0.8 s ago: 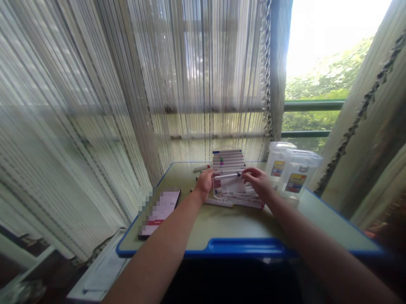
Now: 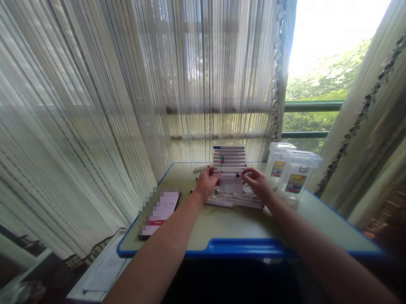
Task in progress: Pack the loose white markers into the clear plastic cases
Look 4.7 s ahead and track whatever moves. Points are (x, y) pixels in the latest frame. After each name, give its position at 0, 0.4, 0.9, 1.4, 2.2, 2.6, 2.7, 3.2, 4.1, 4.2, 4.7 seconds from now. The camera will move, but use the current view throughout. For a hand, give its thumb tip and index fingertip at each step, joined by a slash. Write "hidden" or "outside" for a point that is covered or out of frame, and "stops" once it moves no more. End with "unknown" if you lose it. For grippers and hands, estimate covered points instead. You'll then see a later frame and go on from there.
clear plastic tray with a row of white markers: (230, 167) (229, 166) (229, 166) (235, 169) stops
left hand: (222, 174)/(219, 171) (220, 173)/(218, 169) (220, 172)/(217, 168) (226, 174)/(220, 170) (212, 170)/(214, 168) (203, 178)/(207, 170) (208, 180)/(211, 173) (214, 182)/(213, 180) (212, 181)/(212, 183) stops
right hand: (240, 175)/(243, 176) (240, 175)/(246, 171) (239, 175)/(238, 173) (242, 172)/(243, 172) (243, 172)/(245, 166) stops

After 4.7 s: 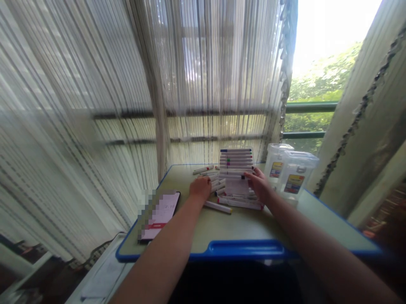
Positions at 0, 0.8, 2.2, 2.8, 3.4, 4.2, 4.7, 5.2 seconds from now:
white marker with green band: hidden (212, 169) (228, 181) (227, 181) (224, 180) (222, 177) (226, 179) (230, 178)
left hand: (209, 181)/(210, 182) (205, 166)/(207, 166) (221, 179)/(218, 178) (215, 171)/(213, 177) (211, 170)/(211, 174) (205, 167)/(205, 171) (215, 174)/(214, 174) (218, 179)/(218, 177)

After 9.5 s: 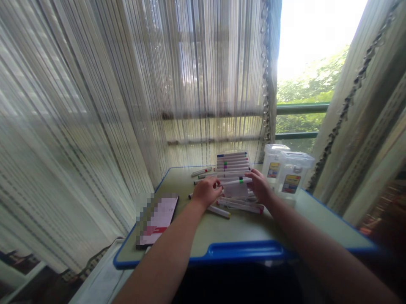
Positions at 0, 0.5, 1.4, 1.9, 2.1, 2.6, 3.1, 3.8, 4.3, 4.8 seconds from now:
left hand: (220, 188)/(220, 186) (221, 186)/(221, 185) (221, 184)/(218, 185) (224, 182)/(220, 184) (222, 180)/(219, 182) (219, 179)/(218, 180) (222, 179)/(217, 180) (224, 180)/(218, 180) (225, 183)/(219, 180) (218, 186)/(219, 180)
right hand: (245, 174)/(247, 174) (245, 174)/(245, 172) (245, 177)/(246, 174) (244, 177)/(245, 174) (243, 177)/(242, 173) (238, 183)/(237, 172) (239, 181)/(238, 169) (239, 181)/(240, 167) (241, 181)/(240, 167) (245, 183)/(239, 167)

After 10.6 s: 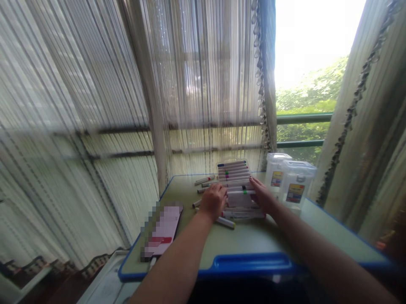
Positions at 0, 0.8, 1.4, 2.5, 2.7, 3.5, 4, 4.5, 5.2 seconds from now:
left hand: (225, 197)/(226, 196) (225, 195)/(227, 193) (225, 193)/(228, 190) (224, 189)/(221, 181) (226, 191)/(226, 186) (230, 196)/(225, 185) (229, 196)/(225, 186) stops

